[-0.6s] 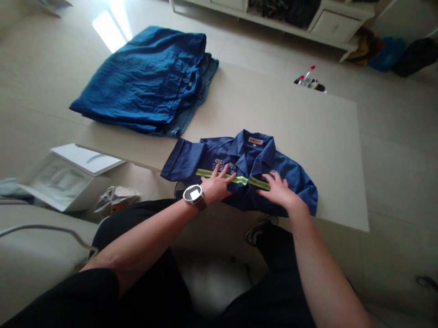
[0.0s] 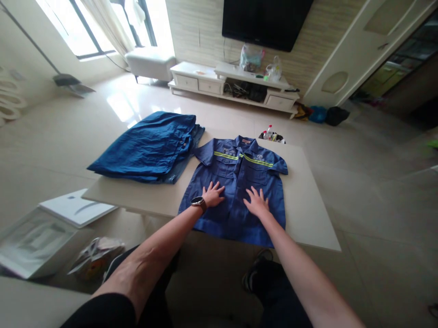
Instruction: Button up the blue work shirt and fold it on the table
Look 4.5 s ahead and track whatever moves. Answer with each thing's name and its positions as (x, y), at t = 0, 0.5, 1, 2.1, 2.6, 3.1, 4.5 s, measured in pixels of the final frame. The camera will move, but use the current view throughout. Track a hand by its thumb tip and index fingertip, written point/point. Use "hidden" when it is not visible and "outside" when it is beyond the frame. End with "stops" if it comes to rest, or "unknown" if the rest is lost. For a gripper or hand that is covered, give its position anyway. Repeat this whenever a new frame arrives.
blue work shirt with yellow stripe: (236, 185) (235, 179) (236, 168) (234, 174) (236, 174) (235, 173) (234, 178)
left hand: (224, 198)/(225, 186) (218, 201)/(217, 188) (221, 185)/(220, 175) (227, 221)/(227, 213) (229, 221)/(229, 215) (231, 219)/(233, 213) (230, 216)/(235, 212)
right hand: (244, 199)/(246, 190) (240, 211)/(242, 199) (241, 195)/(243, 186) (243, 209)/(239, 208) (281, 194)/(282, 195) (274, 193)/(275, 194) (286, 191)/(288, 190)

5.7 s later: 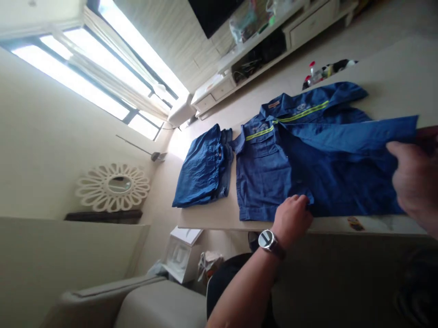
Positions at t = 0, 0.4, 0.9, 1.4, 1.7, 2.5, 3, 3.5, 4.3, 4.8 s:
blue work shirt with yellow stripe: (291, 158) (300, 153) (297, 154) (290, 157) (288, 156) (292, 162) (292, 158) (287, 158) stops
left hand: (310, 213)/(312, 206) (308, 208)/(311, 202) (292, 195)/(295, 190) (245, 177)/(246, 178) (233, 176)/(233, 177) (306, 213)/(319, 210) (300, 210)/(304, 211) (302, 218)/(304, 220) (312, 216)/(313, 212) (312, 215)/(314, 210)
right hand: (385, 148)/(398, 141) (385, 144)/(393, 142) (387, 146)/(399, 146) outside outside outside (338, 182)/(334, 183) (328, 218)/(320, 215) (327, 202)/(318, 203) (326, 201)/(319, 202)

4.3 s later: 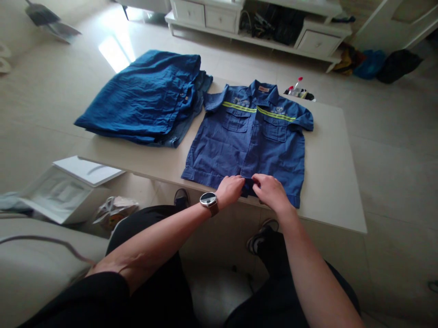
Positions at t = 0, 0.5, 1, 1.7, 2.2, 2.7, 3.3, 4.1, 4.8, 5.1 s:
left hand: (241, 190)/(242, 188) (241, 190)/(244, 187) (241, 188)/(244, 189) (245, 179)/(247, 179) (243, 177)/(248, 170) (242, 179)/(251, 171) (257, 179)/(254, 181) (255, 174)/(248, 176) (256, 176)/(248, 178) (258, 180)/(250, 183)
right hand: (256, 184)/(250, 183) (256, 183)/(251, 183) (256, 183)/(251, 182) (256, 177)/(251, 179) (251, 176)/(249, 181) (252, 179)/(251, 181) (258, 174)/(259, 177) (253, 176)/(254, 181) (252, 173)/(255, 177) (253, 173)/(254, 175)

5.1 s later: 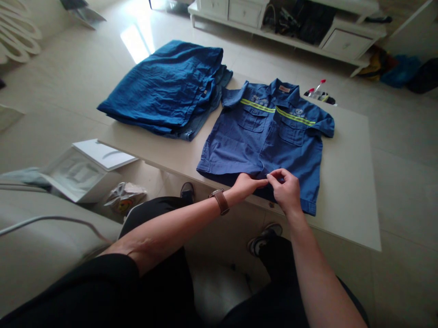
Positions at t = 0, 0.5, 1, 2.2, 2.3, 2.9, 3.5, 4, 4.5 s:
left hand: (273, 182)/(264, 185) (270, 179)/(262, 180) (266, 179)/(260, 181) (261, 175)/(258, 183) (261, 176)/(257, 184) (266, 177)/(262, 181) (269, 178)/(264, 180) (267, 179)/(265, 179) (266, 179)/(265, 180)

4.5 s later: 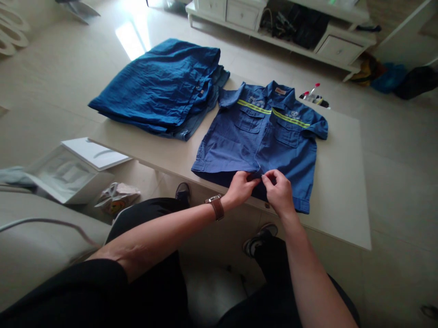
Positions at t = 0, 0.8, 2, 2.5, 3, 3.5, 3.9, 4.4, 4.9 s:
blue work shirt with yellow stripe: (263, 140) (259, 157) (262, 158) (264, 158) (263, 158) stops
left hand: (262, 180)/(261, 181) (254, 208)/(245, 216) (250, 191)/(253, 190) (255, 185)/(258, 186) (253, 186)/(256, 187) (249, 184)/(254, 184) (251, 184)/(256, 185) (258, 186)/(258, 184) (255, 184)/(254, 178)
right hand: (263, 175)/(265, 179) (255, 198)/(256, 202) (261, 195)/(262, 183) (266, 192)/(268, 181) (264, 188)/(263, 181) (260, 185)/(259, 181) (260, 186)/(260, 180) (259, 186)/(259, 180) (260, 183)/(264, 178)

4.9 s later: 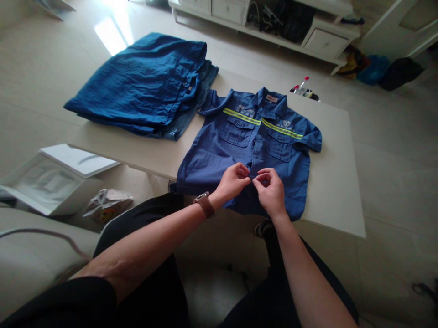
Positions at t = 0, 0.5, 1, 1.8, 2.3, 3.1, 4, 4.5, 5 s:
blue work shirt with yellow stripe: (254, 152) (254, 154) (252, 154) (252, 153) (252, 153) (252, 155) (254, 167) stops
left hand: (249, 181)/(248, 175) (250, 184)/(245, 189) (250, 182)/(242, 185) (249, 178)/(240, 181) (249, 179)/(240, 182) (249, 187)/(242, 189) (238, 189)/(240, 188) (245, 189)/(248, 188) (247, 186)/(251, 187)
right hand: (255, 179)/(258, 174) (254, 179)/(257, 175) (253, 177)/(254, 178) (254, 177)/(253, 178) (256, 177)/(256, 177) (255, 178)/(256, 183) (255, 189)/(255, 187) (256, 192)/(256, 181) (255, 192)/(255, 180)

